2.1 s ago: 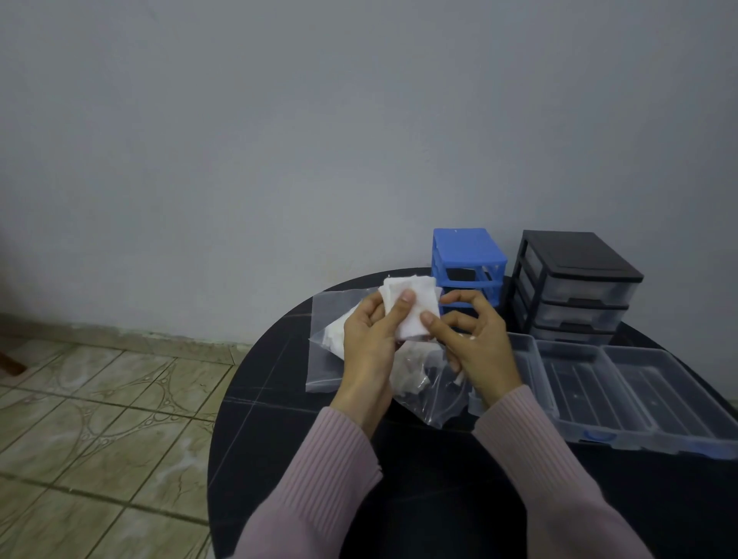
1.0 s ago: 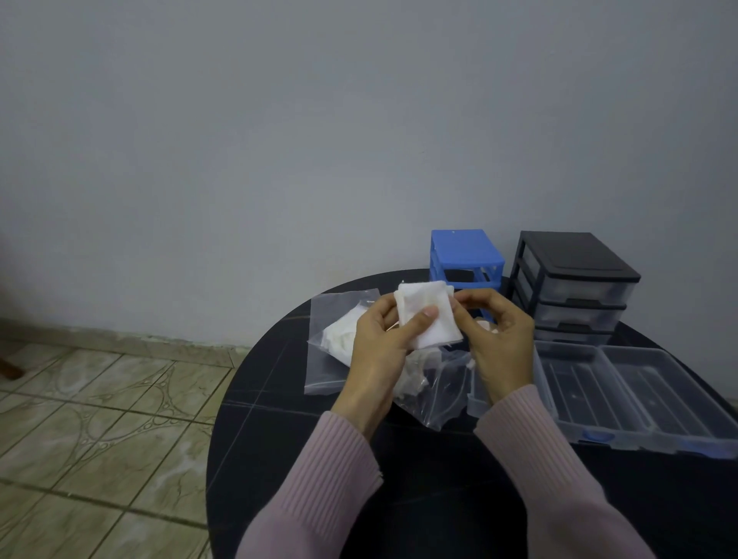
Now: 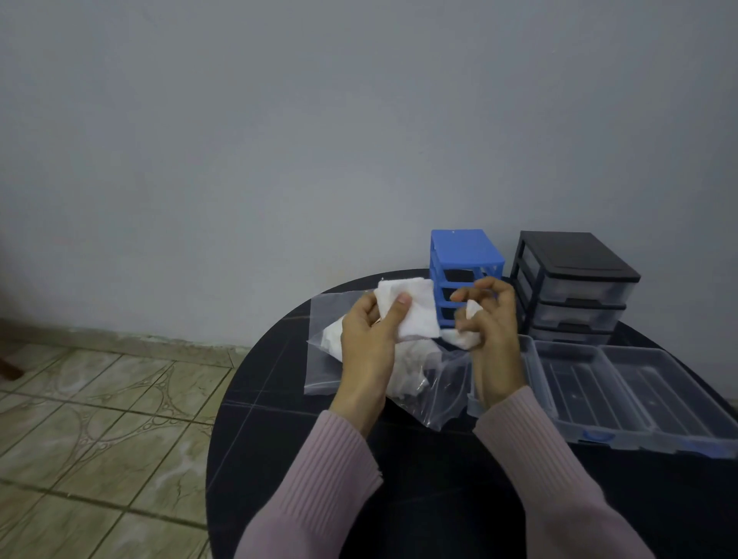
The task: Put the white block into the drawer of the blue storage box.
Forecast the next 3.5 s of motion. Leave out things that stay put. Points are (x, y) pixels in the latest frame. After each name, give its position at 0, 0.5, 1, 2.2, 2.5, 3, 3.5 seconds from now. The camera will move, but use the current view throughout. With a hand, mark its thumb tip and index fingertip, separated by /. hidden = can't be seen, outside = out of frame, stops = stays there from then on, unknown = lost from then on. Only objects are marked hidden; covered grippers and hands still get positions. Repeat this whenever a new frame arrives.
stack of white cotton pads: (411, 308) (388, 310) (418, 317) (417, 315) (411, 310) (384, 313) (389, 318)
left hand: (406, 292)/(407, 294) (387, 293)/(385, 293) (409, 303)/(409, 298) (409, 293)/(417, 297) (400, 287)/(412, 292) (369, 282)/(361, 272) (375, 310)/(408, 308)
right hand: (449, 314)/(470, 284) (440, 305)/(463, 281) (421, 309)/(443, 297) (429, 309)/(450, 305) (424, 309)/(432, 305) (431, 329)/(443, 335) (432, 328)/(448, 326)

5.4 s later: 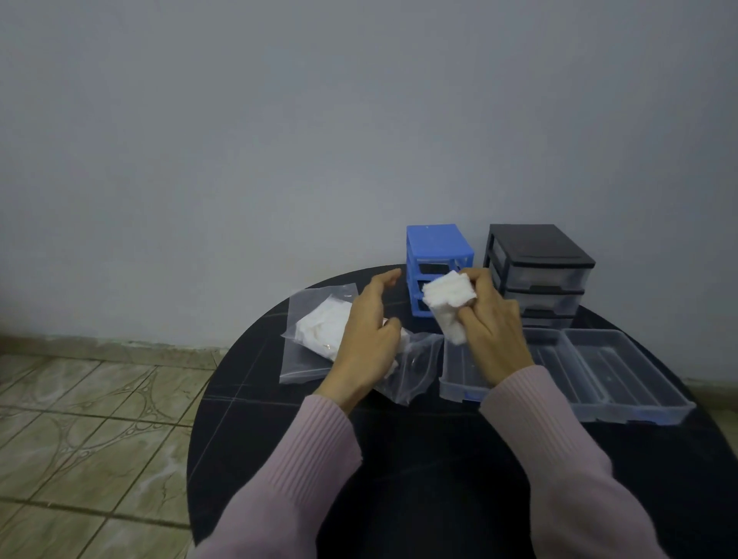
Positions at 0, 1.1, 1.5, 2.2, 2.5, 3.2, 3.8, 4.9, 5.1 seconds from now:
stack of white cotton pads: (449, 302) (467, 362) (466, 371) (460, 375) (464, 375) (469, 389) stops
clear zip bag of cotton pads: (381, 352) (381, 352) (381, 352) (381, 352) (386, 355) (359, 333) (362, 312) (396, 321) (405, 328)
left hand: (387, 321)/(398, 268) (403, 317)/(401, 281) (403, 315)/(399, 280) (393, 315)/(390, 278) (385, 319)/(383, 282) (345, 356)/(330, 286) (319, 322)/(333, 279) (376, 331)/(372, 296) (386, 335)/(384, 298)
right hand: (457, 295)/(447, 282) (468, 346)/(456, 332) (434, 378)/(452, 335) (432, 380)/(448, 332) (436, 367)/(447, 322) (398, 316)/(392, 321) (389, 316)/(380, 286) (402, 335)/(400, 294) (423, 327)/(413, 294)

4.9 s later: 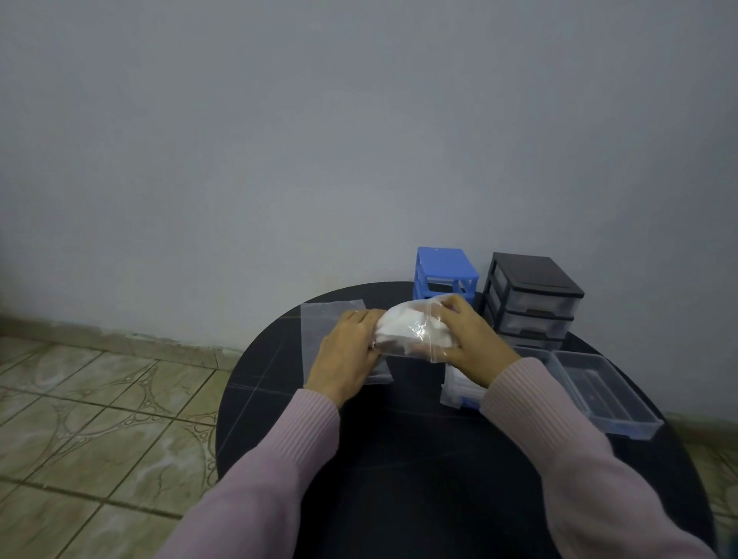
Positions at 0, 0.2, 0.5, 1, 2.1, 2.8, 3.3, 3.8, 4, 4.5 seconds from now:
clear zip bag of cotton pads: (409, 330) (416, 336) (424, 338) (440, 334) (425, 338) (418, 357) (415, 379) (424, 399) (417, 405) (417, 405)
handful of white cotton pads: hidden hidden hidden (482, 327) (506, 332) (512, 335) (510, 317) (452, 314) (429, 318) (432, 311)
left hand: (391, 336)/(389, 306) (399, 341)/(399, 309) (407, 341)/(411, 309) (423, 344)/(420, 313) (408, 345)/(410, 314) (403, 368)/(408, 325) (405, 396)/(412, 335) (449, 387)/(426, 327) (411, 302)/(409, 317) (379, 291)/(371, 284)
right hand: (415, 341)/(415, 306) (433, 336)/(425, 307) (443, 341)/(439, 320) (475, 330)/(468, 315) (511, 321)/(499, 311) (516, 322)/(512, 310) (520, 308)/(516, 291) (461, 310)/(457, 292) (436, 313)/(429, 292) (442, 302)/(438, 285)

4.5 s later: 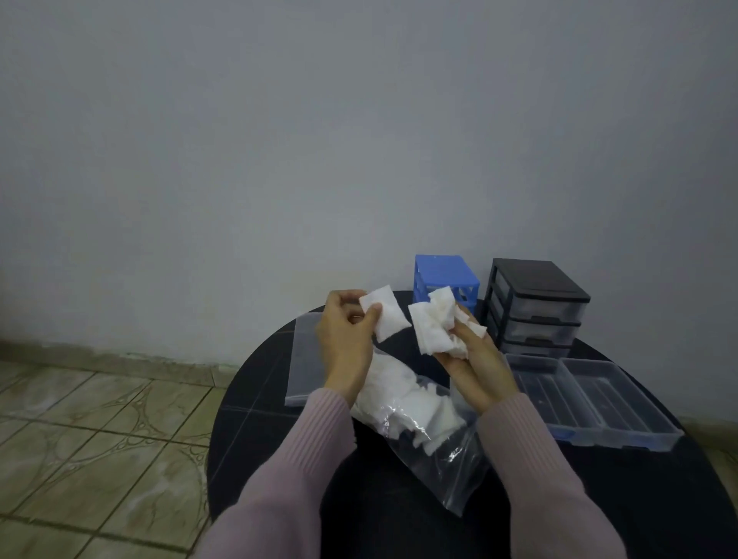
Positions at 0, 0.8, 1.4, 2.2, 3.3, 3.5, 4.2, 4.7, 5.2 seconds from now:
handful of white cotton pads: (434, 322) (433, 325) (436, 326) (433, 327) (433, 339) (425, 333) (435, 337) (429, 338) (429, 331)
left hand: (376, 302)/(368, 296) (401, 308)/(418, 313) (407, 317)/(410, 315) (401, 330)/(422, 317) (426, 325)/(430, 342) (423, 319)/(421, 338) (425, 321)/(418, 348) (415, 325)/(412, 342) (393, 328)/(414, 315)
right hand: (443, 312)/(439, 294) (439, 317)/(443, 305) (466, 322)/(473, 310) (456, 325)/(464, 315) (450, 327)/(462, 325) (454, 323)/(463, 340) (446, 329)/(455, 334) (432, 340)/(444, 344) (440, 335)/(447, 330)

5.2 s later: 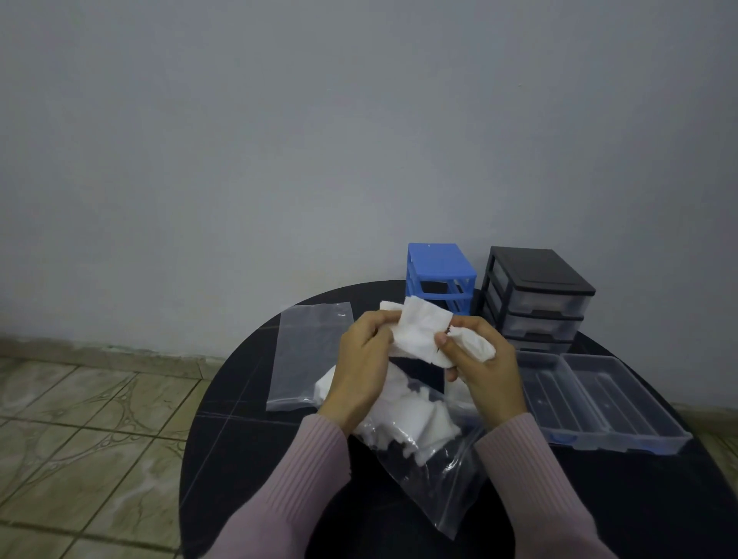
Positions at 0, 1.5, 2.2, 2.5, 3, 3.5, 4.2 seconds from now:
left hand: (384, 328)/(407, 313) (413, 322)/(429, 334) (421, 323)/(419, 322) (412, 324)/(415, 317) (406, 345)/(420, 309) (414, 319)/(429, 318) (388, 340)/(408, 348)
right hand: (434, 335)/(443, 331) (446, 340)/(432, 320) (436, 332)/(451, 327) (439, 332)/(443, 317) (444, 335)/(436, 309) (431, 338)/(425, 311) (454, 327)/(451, 308)

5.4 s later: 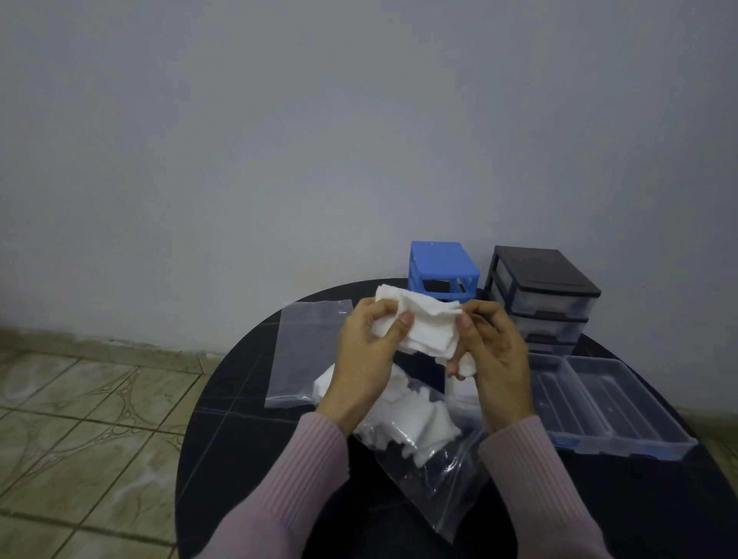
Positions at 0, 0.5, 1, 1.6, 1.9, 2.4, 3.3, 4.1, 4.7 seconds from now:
handful of white cotton pads: (422, 322) (421, 319) (422, 327) (416, 321) (423, 340) (426, 340) (400, 325) (429, 337) (423, 335)
left hand: (409, 311)/(413, 309) (402, 309)/(403, 306) (427, 307)/(415, 318) (382, 300)/(414, 308) (400, 329)/(428, 322) (428, 320)/(439, 331) (399, 331)/(419, 309) (419, 313)/(433, 320) (413, 335)/(429, 309)
right hand: (459, 316)/(458, 314) (472, 324)/(457, 324) (440, 326)/(440, 342) (466, 315)/(452, 324) (442, 322)/(438, 337) (442, 325)/(443, 331) (453, 320)/(458, 315) (429, 326)/(454, 312) (438, 328)/(459, 312)

